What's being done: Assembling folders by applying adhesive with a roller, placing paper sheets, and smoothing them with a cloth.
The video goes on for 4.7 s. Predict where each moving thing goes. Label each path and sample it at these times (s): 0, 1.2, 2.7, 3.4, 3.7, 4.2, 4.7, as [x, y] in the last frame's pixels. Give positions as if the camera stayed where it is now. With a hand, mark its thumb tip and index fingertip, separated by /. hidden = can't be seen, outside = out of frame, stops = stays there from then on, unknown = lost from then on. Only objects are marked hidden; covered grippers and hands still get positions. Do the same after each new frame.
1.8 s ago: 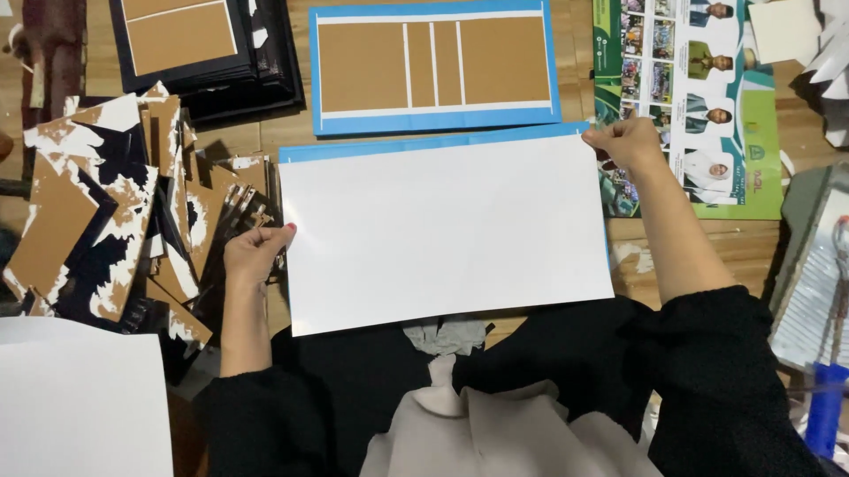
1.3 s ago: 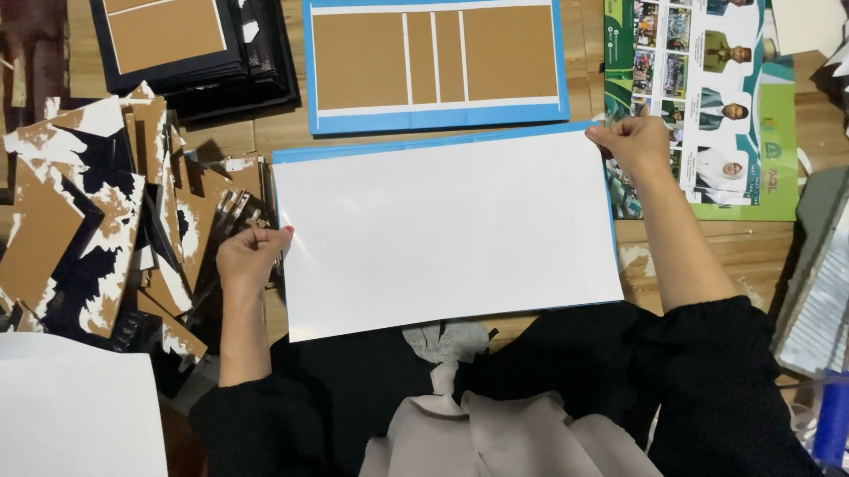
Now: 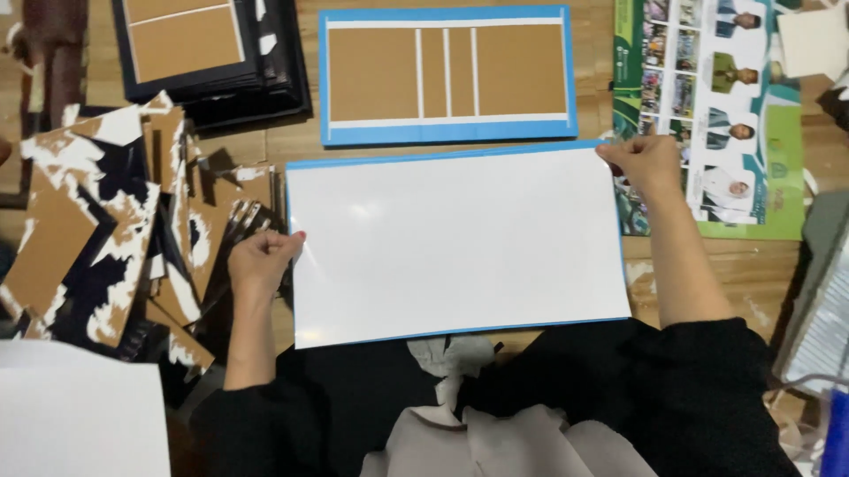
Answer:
grey cloth: [451, 355] [451, 355] [451, 355] [451, 355] [451, 355] [451, 355] [493, 334]
left hand: [299, 239]/[290, 248] [297, 240]/[289, 246] [306, 299]/[298, 313] [298, 301]/[293, 301] [297, 301]/[292, 302] [311, 307]/[275, 273] [413, 282]/[390, 239]
right hand: [602, 150]/[615, 160] [628, 156]/[639, 149] [619, 288]/[627, 288] [615, 293]/[626, 288] [612, 296]/[623, 290] [583, 313]/[592, 305] [510, 348]/[499, 304]

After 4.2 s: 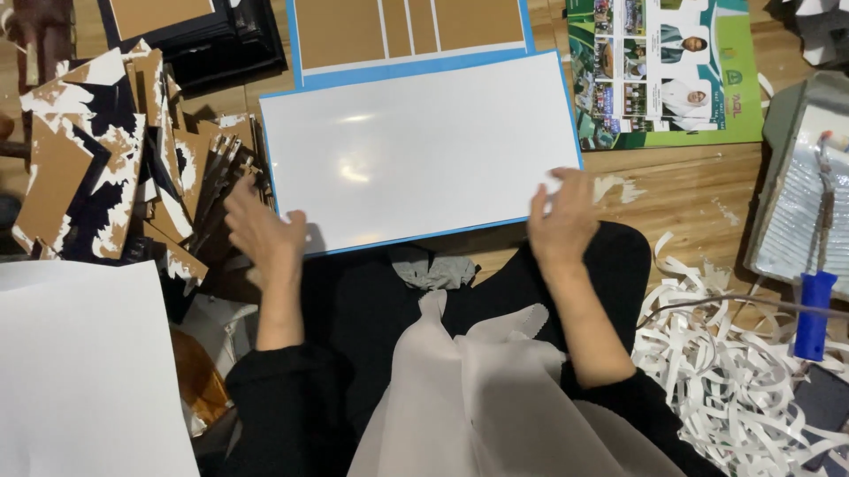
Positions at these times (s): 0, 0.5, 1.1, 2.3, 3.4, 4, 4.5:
grey cloth: [435, 272] [456, 218] [447, 123] [388, 92] [277, 119] [533, 63] [372, 176]
left hand: [292, 218]/[254, 183] [383, 188]/[358, 150] [479, 326]/[482, 329] [332, 184]/[292, 144] [330, 213]/[259, 163] [327, 198]/[263, 157] [317, 203]/[258, 158]
right hand: [542, 198]/[547, 186] [470, 221]/[456, 182] [467, 97]/[466, 80] [375, 115]/[371, 84] [273, 164]/[248, 142] [510, 80]/[511, 48] [361, 204]/[350, 173]

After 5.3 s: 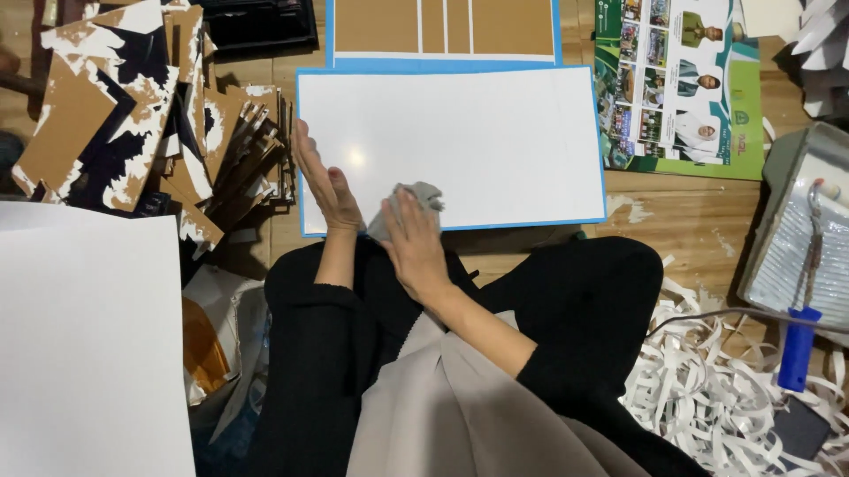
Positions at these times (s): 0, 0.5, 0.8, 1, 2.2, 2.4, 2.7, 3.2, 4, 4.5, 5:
grey cloth: [409, 208] [532, 180] [360, 132] [337, 80] [570, 191] [498, 194] [446, 207] [588, 186] [575, 185] [503, 81] [507, 171]
left hand: [331, 169]/[299, 123] [356, 124]/[329, 107] [411, 204]/[372, 114] [360, 281]/[337, 208] [372, 142]/[341, 110] [382, 145]/[350, 109] [383, 147]/[352, 109] [526, 186]/[522, 139] [505, 167]/[493, 125] [429, 147]/[401, 108] [427, 145]/[398, 108]
right hand: [393, 233]/[394, 199] [511, 192]/[503, 173] [350, 155]/[335, 145] [327, 105]/[306, 94] [563, 201]/[564, 193] [479, 205]/[481, 200] [430, 219]/[431, 214] [586, 192]/[588, 185] [554, 193]/[560, 186] [482, 80]/[483, 78] [482, 173]/[482, 171]

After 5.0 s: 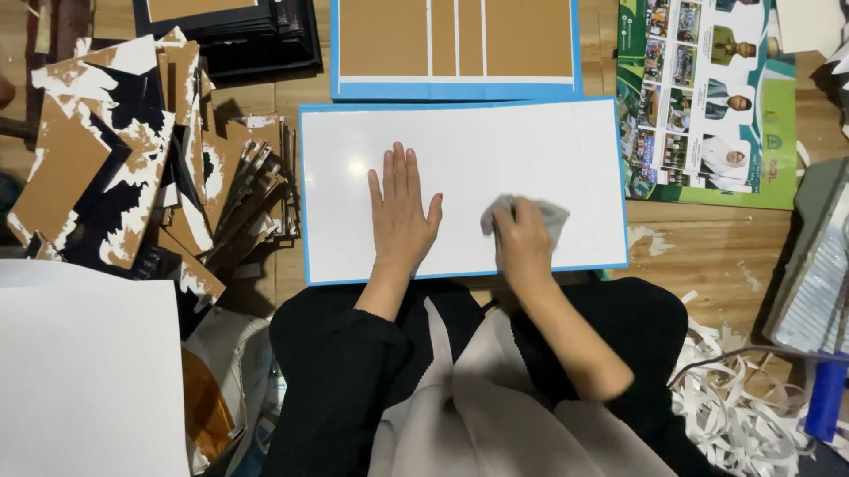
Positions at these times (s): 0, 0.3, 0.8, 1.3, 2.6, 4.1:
grey cloth: [527, 216] [499, 116] [491, 169] [494, 263] [457, 150] [494, 209]
left hand: [441, 191]/[410, 150] [440, 192]/[410, 152] [430, 189]/[407, 152] [405, 185]/[387, 148] [388, 184]/[364, 145] [406, 189]/[364, 147]
right hand: [499, 216]/[500, 215] [473, 119]/[476, 119] [462, 167]/[464, 170] [470, 259]/[471, 261] [436, 154]/[431, 156] [472, 210]/[471, 213]

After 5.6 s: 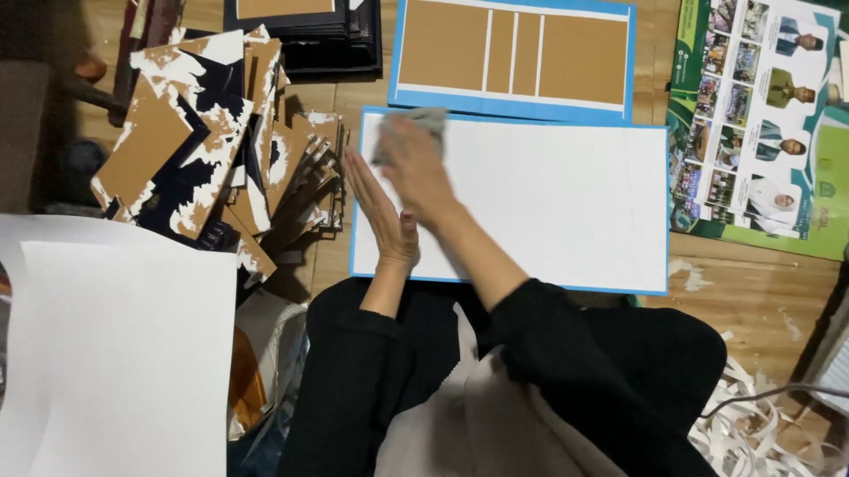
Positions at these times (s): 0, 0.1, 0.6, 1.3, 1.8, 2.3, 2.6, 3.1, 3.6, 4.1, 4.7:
grey cloth: [411, 134] [370, 136] [616, 210] [635, 276] [456, 245] [648, 245] [650, 150] [655, 129] [627, 123] [637, 119] [771, 224]
blue-edged cardboard folder cover: [513, 53] [513, 53] [513, 53] [513, 53] [513, 53] [513, 53] [513, 53] [513, 53] [515, 57] [517, 56] [537, 126]
left hand: [414, 223]/[354, 157] [406, 225]/[341, 165] [375, 204]/[348, 153] [349, 174]/[362, 145] [384, 175]/[373, 146] [573, 263]/[566, 209] [581, 268]/[581, 219] [570, 240]/[572, 197] [412, 80]/[387, 90] [396, 65]/[392, 61] [339, 170]/[334, 152]
right hand: [387, 167]/[386, 138] [344, 176]/[339, 146] [557, 222]/[580, 191] [580, 276]/[634, 249] [424, 295]/[439, 249] [604, 244]/[648, 215] [610, 156]/[651, 126] [664, 118]/[677, 103] [630, 103]/[629, 102] [652, 96]/[649, 95] [731, 197]/[739, 202]

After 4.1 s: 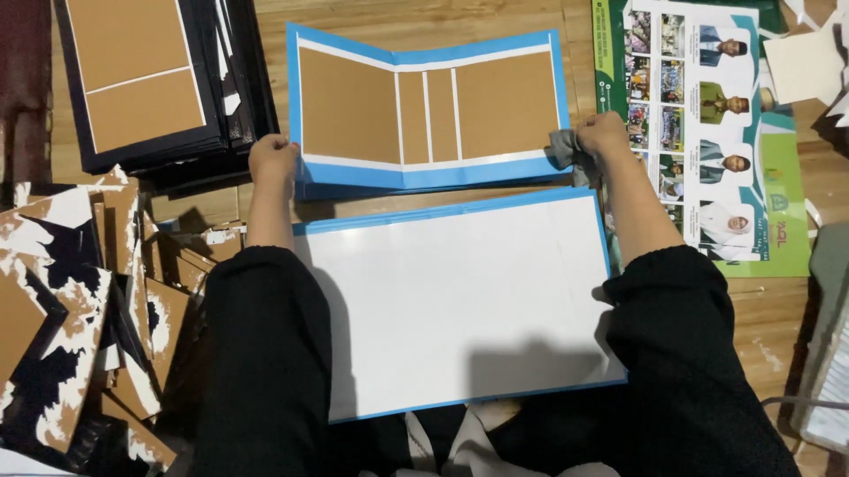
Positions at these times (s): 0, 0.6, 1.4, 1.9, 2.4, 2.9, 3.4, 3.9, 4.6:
grey cloth: [570, 154] [715, 324] [631, 357] [666, 348] [673, 367] [727, 390] [735, 344] [652, 399] [652, 399]
blue-edged cardboard folder cover: [427, 115] [428, 258] [435, 315] [434, 324] stops
left hand: [297, 149]/[293, 145] [206, 347]/[198, 325] [262, 400]/[254, 390] [423, 393]/[395, 358] [538, 382]/[535, 336] [538, 379]/[535, 334] [537, 378]/[535, 336] [527, 385]/[529, 347] [519, 385]/[521, 347]
right hand: [579, 130]/[577, 128] [664, 301]/[674, 303] [615, 343]/[623, 340] [642, 332]/[649, 312] [710, 375]/[719, 337] [754, 416]/[747, 371] [800, 389]/outside outside outside

